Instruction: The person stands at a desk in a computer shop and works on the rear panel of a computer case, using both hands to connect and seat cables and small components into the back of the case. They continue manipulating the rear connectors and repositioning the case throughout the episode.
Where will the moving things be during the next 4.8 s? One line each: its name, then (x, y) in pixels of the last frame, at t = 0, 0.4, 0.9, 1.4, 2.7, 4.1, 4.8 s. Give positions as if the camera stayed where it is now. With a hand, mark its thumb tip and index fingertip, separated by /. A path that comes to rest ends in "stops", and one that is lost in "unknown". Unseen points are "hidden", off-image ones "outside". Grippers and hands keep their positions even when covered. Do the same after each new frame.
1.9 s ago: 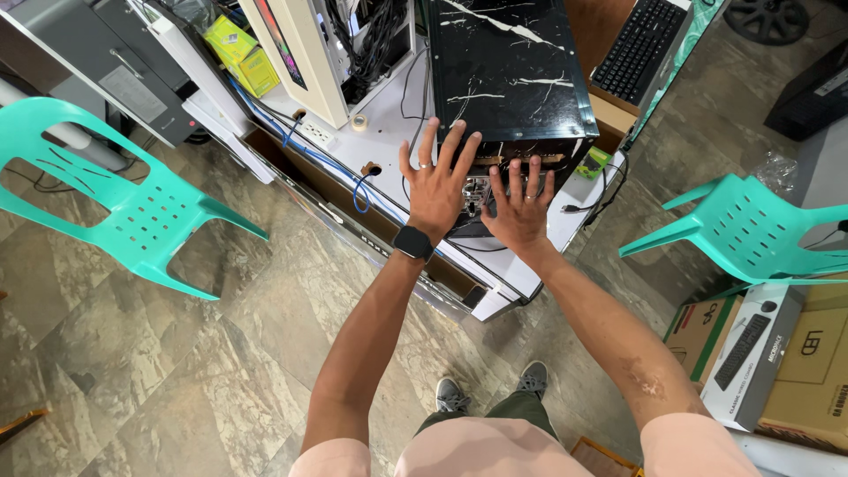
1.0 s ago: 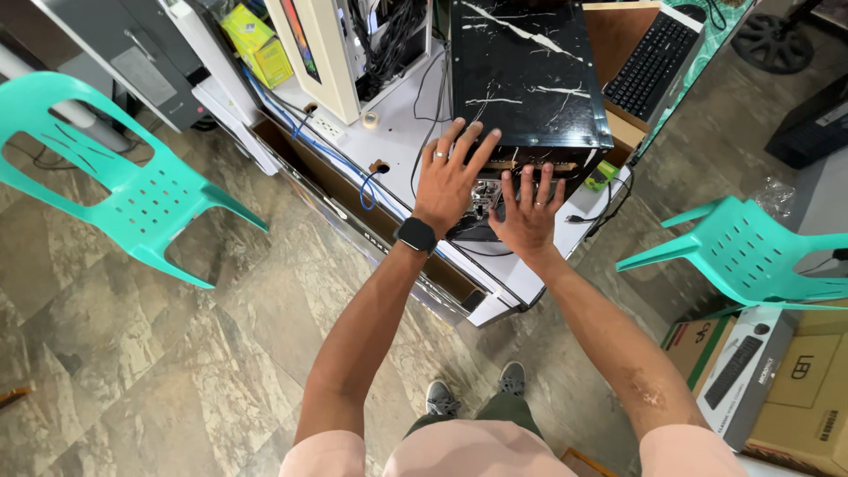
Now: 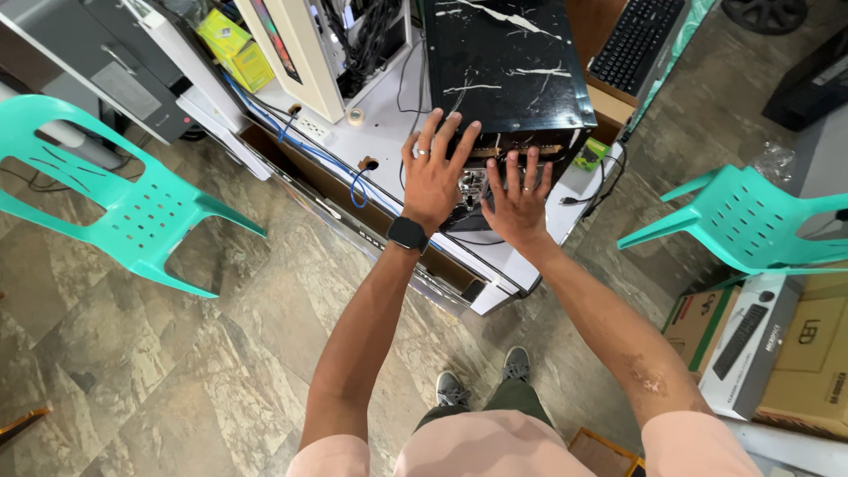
left hand: (454, 167)/(476, 123) (456, 170)/(476, 123) (464, 210)/(449, 203) (479, 215)/(460, 190) (459, 223)/(448, 183) (442, 167)/(450, 118) (442, 170)/(449, 119)
right hand: (477, 190)/(482, 148) (470, 194)/(481, 147) (474, 193)/(484, 149) (475, 193)/(481, 150) (484, 240)/(476, 189) (460, 224)/(470, 204) (472, 194)/(463, 194)

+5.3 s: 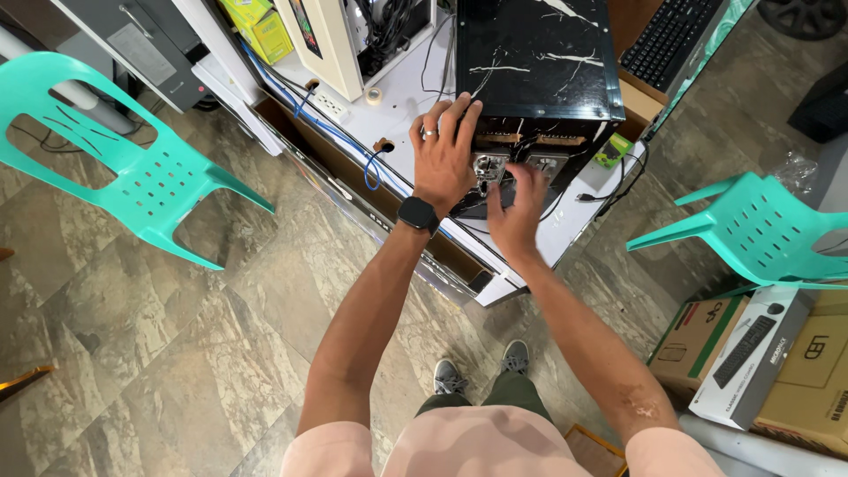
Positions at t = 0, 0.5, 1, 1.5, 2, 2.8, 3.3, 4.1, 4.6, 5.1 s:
left hand: (465, 156)/(476, 102) (464, 155)/(476, 102) (468, 152)/(479, 98) (476, 149)/(482, 96) (476, 146)/(484, 94) (472, 154)/(480, 97) (468, 151)/(478, 97) (475, 138)/(493, 91) (473, 132)/(494, 77) (478, 134)/(498, 83)
right hand: (492, 183)/(506, 161) (500, 163)/(528, 102) (504, 157)/(530, 101) (511, 156)/(535, 98) (519, 153)/(539, 96) (511, 158)/(535, 101) (511, 156)/(536, 96) (515, 151)/(533, 98) (506, 172)/(535, 73) (511, 153)/(522, 81)

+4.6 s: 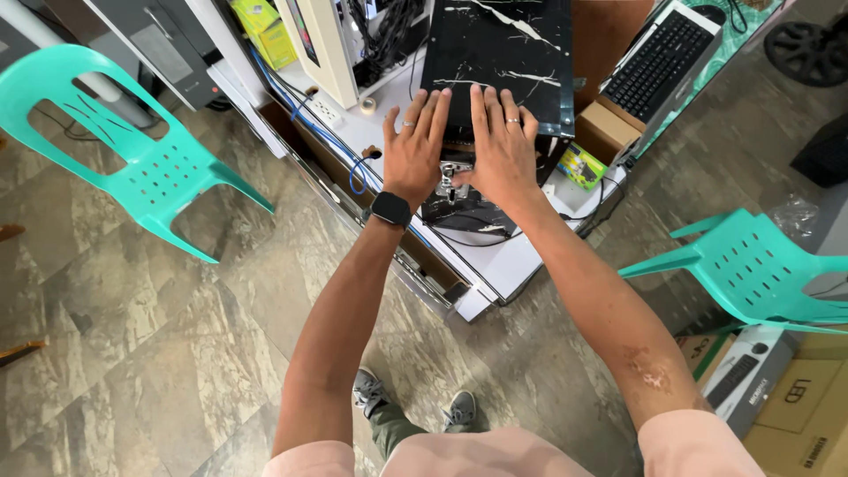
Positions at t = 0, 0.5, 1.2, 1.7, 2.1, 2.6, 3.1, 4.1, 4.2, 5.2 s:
right hand: (456, 183)/(478, 92) (462, 166)/(466, 99) (464, 166)/(466, 102) (470, 162)/(468, 102) stops

